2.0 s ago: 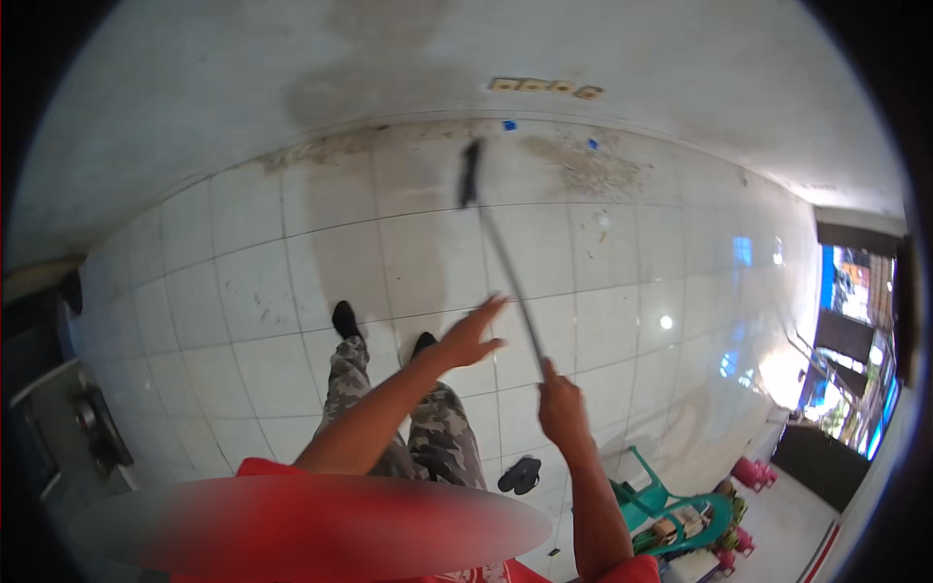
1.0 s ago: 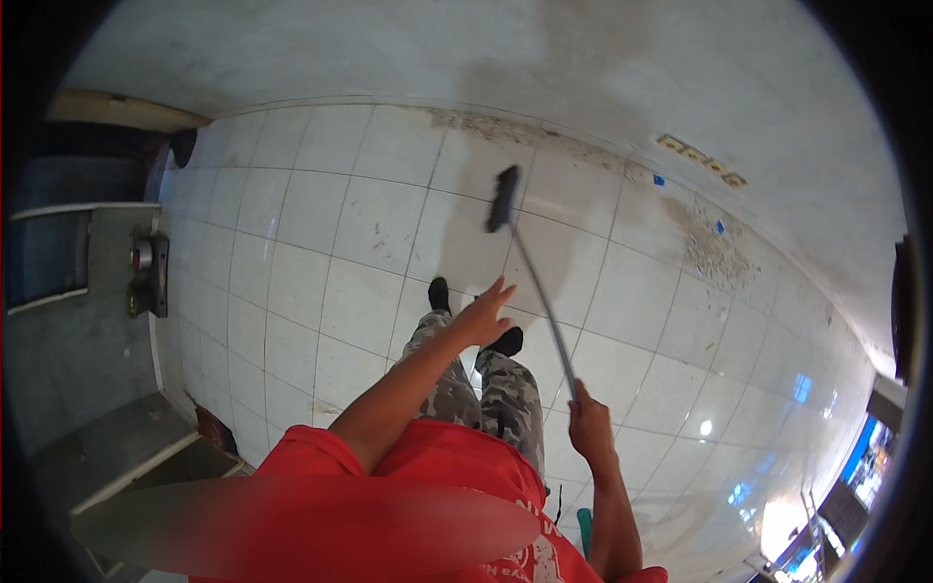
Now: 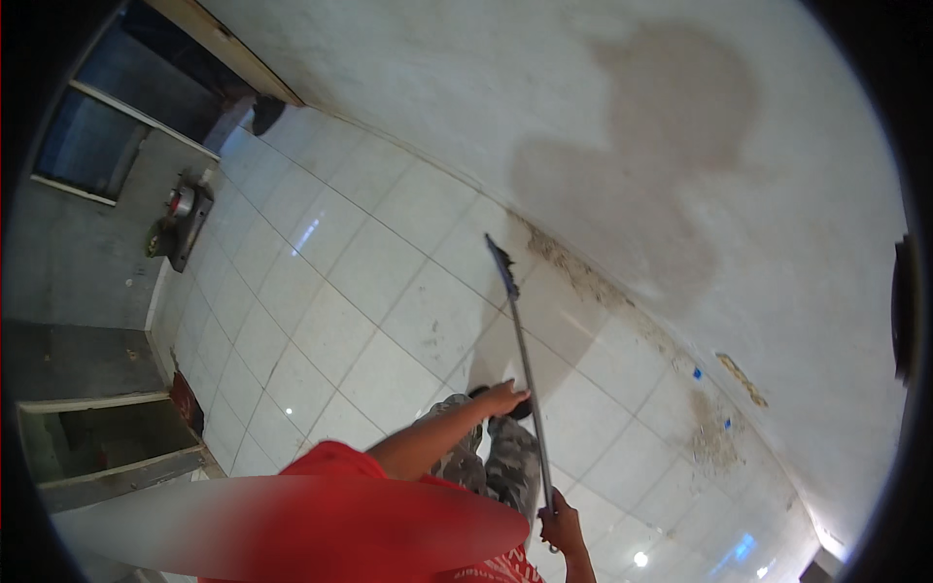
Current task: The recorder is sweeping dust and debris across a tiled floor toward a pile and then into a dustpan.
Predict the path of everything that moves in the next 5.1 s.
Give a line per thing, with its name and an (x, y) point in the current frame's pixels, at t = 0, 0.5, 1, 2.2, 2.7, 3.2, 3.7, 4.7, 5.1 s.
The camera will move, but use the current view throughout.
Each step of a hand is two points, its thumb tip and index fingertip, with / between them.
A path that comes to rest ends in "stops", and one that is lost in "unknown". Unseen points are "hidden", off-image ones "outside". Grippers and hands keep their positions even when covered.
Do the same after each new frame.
broom with grey handle and black bristles: (526, 364) (423, 239) (434, 199) (548, 338) (604, 384) (641, 441) (610, 399) (605, 347) (693, 439)
left hand: (527, 391)/(516, 379) (433, 258)/(438, 262) (432, 214)/(433, 214) (531, 372)/(527, 348) (593, 391)/(589, 379) (615, 459)/(623, 443) (575, 408)/(580, 392) (587, 370)/(580, 364) (675, 455)/(671, 442)
right hand: (547, 510)/(561, 489) (461, 325)/(465, 308) (438, 237)/(437, 234) (516, 458)/(518, 440) (600, 442)/(601, 440) (581, 515)/(580, 506) (560, 434)/(565, 430) (612, 431)/(612, 420) (666, 505)/(676, 496)

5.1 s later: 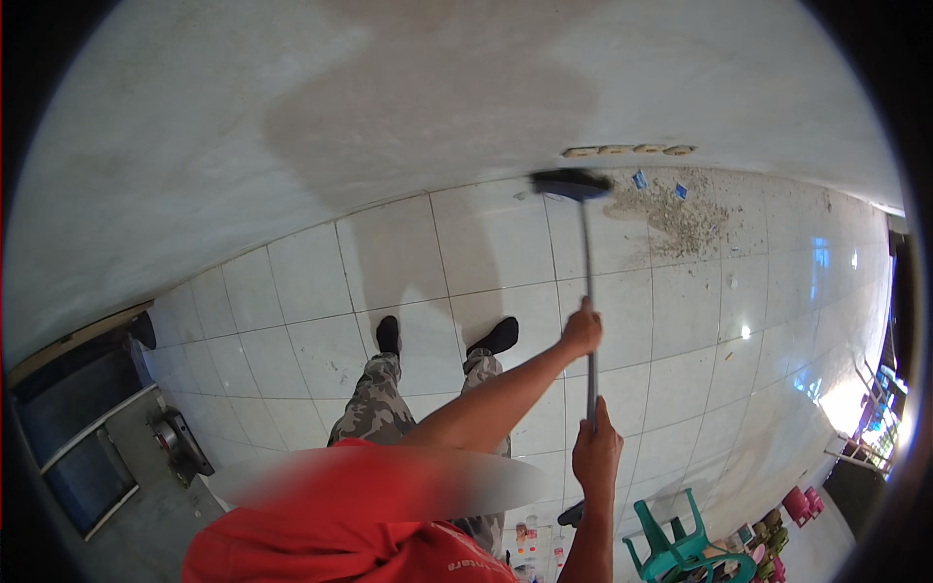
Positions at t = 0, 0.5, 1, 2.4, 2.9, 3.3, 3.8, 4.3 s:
broom with grey handle and black bristles: (590, 291) (452, 344) (408, 306) (664, 301) (597, 351) (549, 273) (576, 244) (733, 250)
pile of dust and debris with blue scraps: (679, 217) (679, 217) (679, 217) (694, 225) (708, 222) (708, 222) (695, 204) (766, 207)
left hand: (596, 314)/(584, 298) (465, 377)/(455, 361) (425, 315)/(424, 318) (657, 318)/(646, 301) (518, 334)/(514, 311) (485, 287)/(487, 267) (386, 225)/(389, 212) (392, 245)/(394, 229)
right hand: (586, 423)/(601, 398) (492, 496)/(496, 462) (439, 403)/(445, 379) (660, 395)/(662, 379) (549, 484)/(565, 463) (461, 367)/(472, 356) (490, 314)/(502, 310) (689, 279)/(686, 276)

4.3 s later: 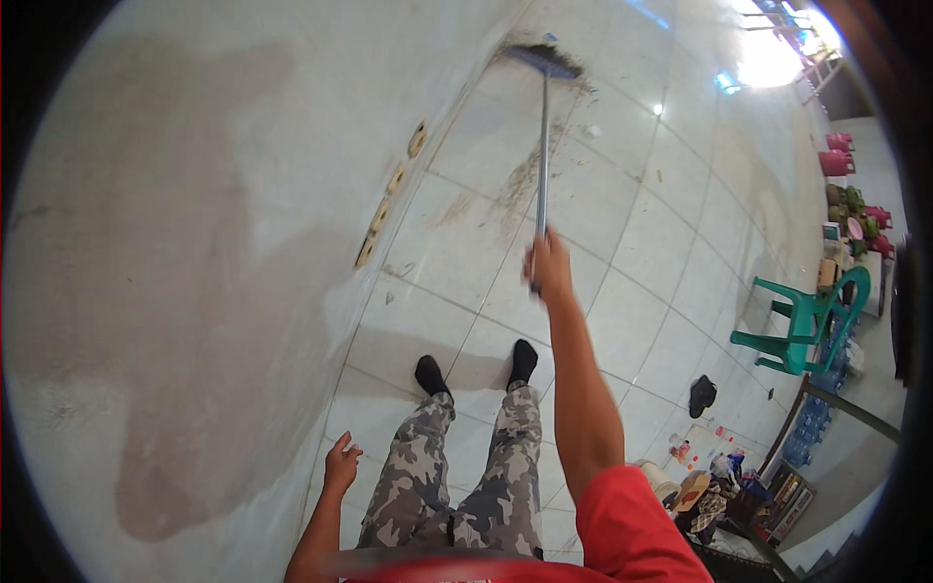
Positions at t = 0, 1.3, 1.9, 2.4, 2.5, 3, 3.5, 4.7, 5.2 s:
broom with grey handle and black bristles: (544, 163) (561, 369) (617, 213) (620, 406) (622, 356) (718, 277) (681, 395) (742, 306) (783, 306)
left hand: (357, 447)/(349, 432) (368, 408)/(359, 386) (382, 393)/(365, 369) (460, 406)/(443, 377) (475, 397)/(458, 368) (703, 376)/(719, 349) (722, 405)/(722, 404) (782, 312)/(777, 313) (819, 321)/(816, 316)
right hand: (538, 238)/(536, 235) (556, 498)/(565, 485) (621, 312)/(621, 302) (632, 508)/(638, 494) (635, 466)/(640, 453) (706, 431)/(690, 412) (648, 392)/(642, 389) (704, 295)/(705, 299) (748, 298)/(745, 298)

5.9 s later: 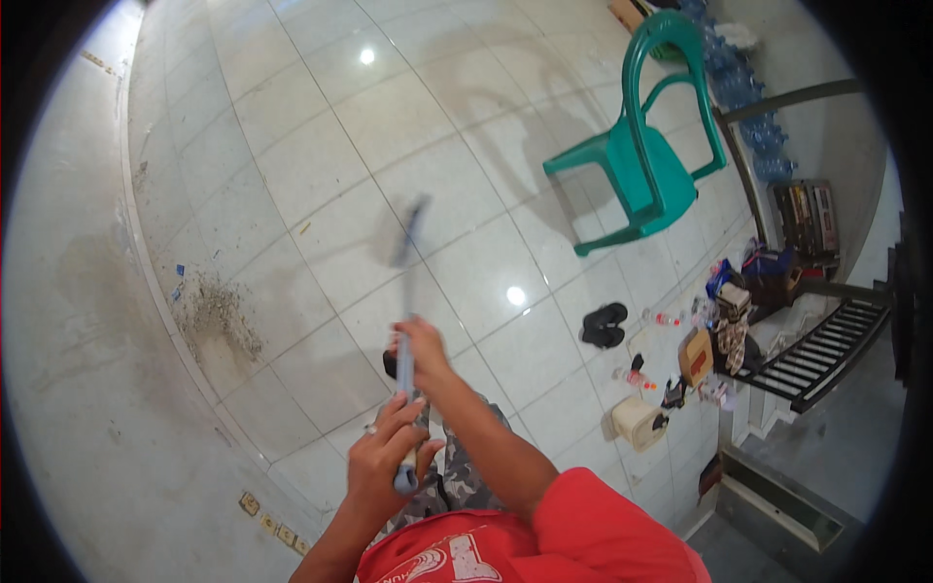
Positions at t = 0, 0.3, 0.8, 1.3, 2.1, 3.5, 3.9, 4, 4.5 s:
broom with grey handle and black bristles: (407, 321) (501, 270) (424, 215) (349, 148) (325, 70) (596, 54) (475, 35) (434, 19) outside
left hand: (435, 434)/(424, 429) (476, 313)/(472, 310) (475, 300)/(458, 297) (445, 178)/(427, 176) (383, 49)/(371, 52) (544, 5)/outside (483, 11)/(467, 4) outside (525, 6)/outside
right hand: (400, 320)/(403, 319) (486, 267)/(485, 269) (414, 238)/(415, 239) (344, 172)/(345, 174) (317, 107)/(314, 113) (586, 57)/(584, 57) (484, 41)/(480, 43) (447, 21)/(439, 26) (481, 32)/(480, 36)

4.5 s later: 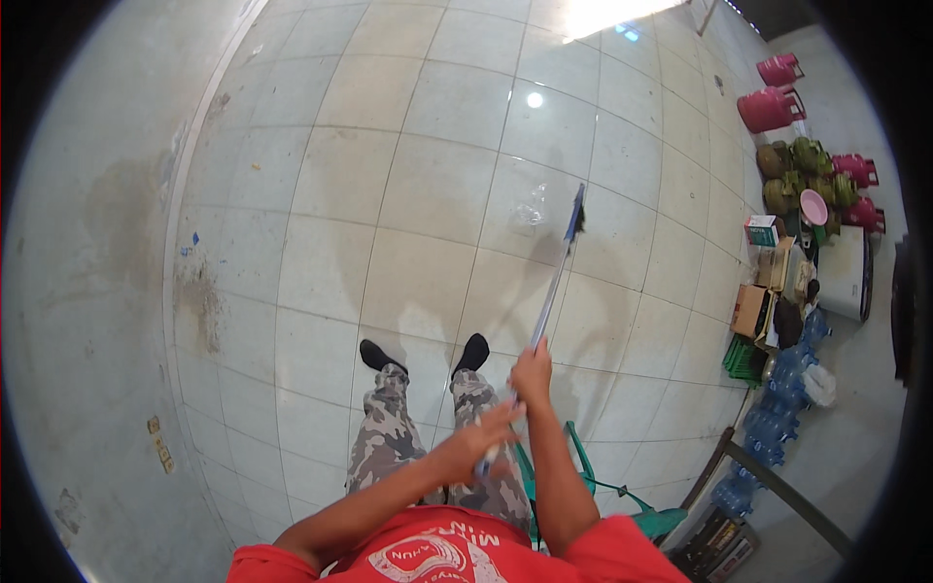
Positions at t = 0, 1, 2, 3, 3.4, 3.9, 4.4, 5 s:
broom with grey handle and black bristles: (542, 321) (270, 323) (218, 342) (227, 293) (205, 189) (222, 406) (192, 275) (175, 333)
pile of dust and debris with blue scraps: (201, 291) (201, 291) (201, 291) (201, 291) (201, 291) (201, 291) (187, 283) (148, 322)
left hand: (504, 455)/(518, 430) (262, 391)/(256, 374) (243, 403)/(235, 386) (245, 477)/(239, 475) (222, 435)/(214, 431) (214, 430)/(209, 427) (223, 457)/(219, 454) (204, 442)/(199, 445)
right hand: (522, 345)/(529, 333) (296, 325)/(295, 331) (240, 321)/(240, 327) (238, 297)/(241, 296) (214, 198)/(214, 198) (226, 399)/(231, 398) (196, 272)/(201, 272) (176, 326)/(178, 321)

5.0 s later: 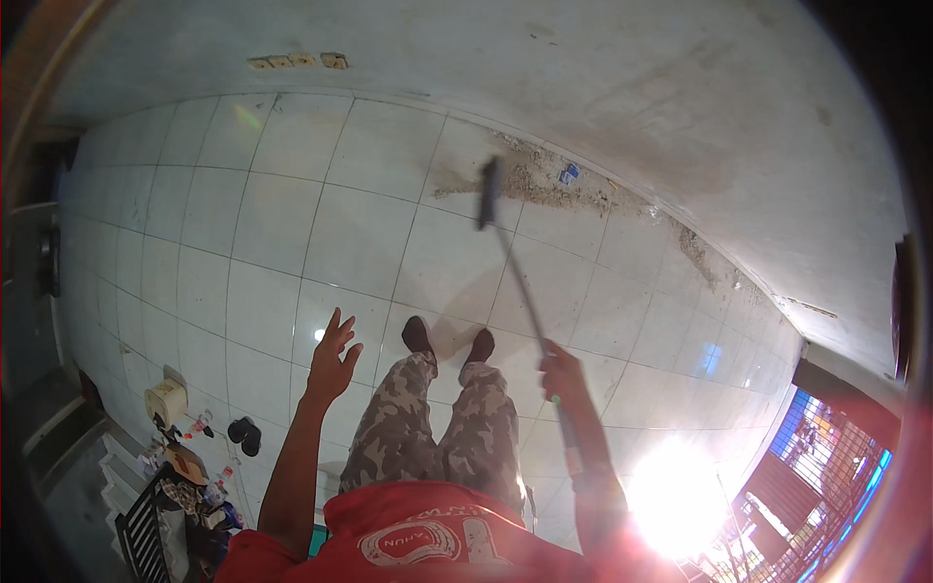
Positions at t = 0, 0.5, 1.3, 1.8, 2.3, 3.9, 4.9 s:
broom with grey handle and black bristles: (528, 306) (510, 242) (649, 321) (609, 331) (517, 374) (599, 303) (248, 177)
pile of dust and debris with blue scraps: (536, 181) (557, 178) (726, 254) (700, 263) stops
left hand: (363, 345)/(343, 308) (374, 352)/(364, 323) (454, 326)/(440, 286) (424, 360)/(409, 326) (384, 416)/(374, 391) (415, 329)/(401, 309) (265, 184)/(276, 186)
right hand: (548, 361)/(547, 339) (518, 262)/(518, 269) (649, 353)/(647, 341) (617, 356)/(613, 356) (531, 413)/(527, 398) (605, 331)/(606, 332) (298, 200)/(297, 184)

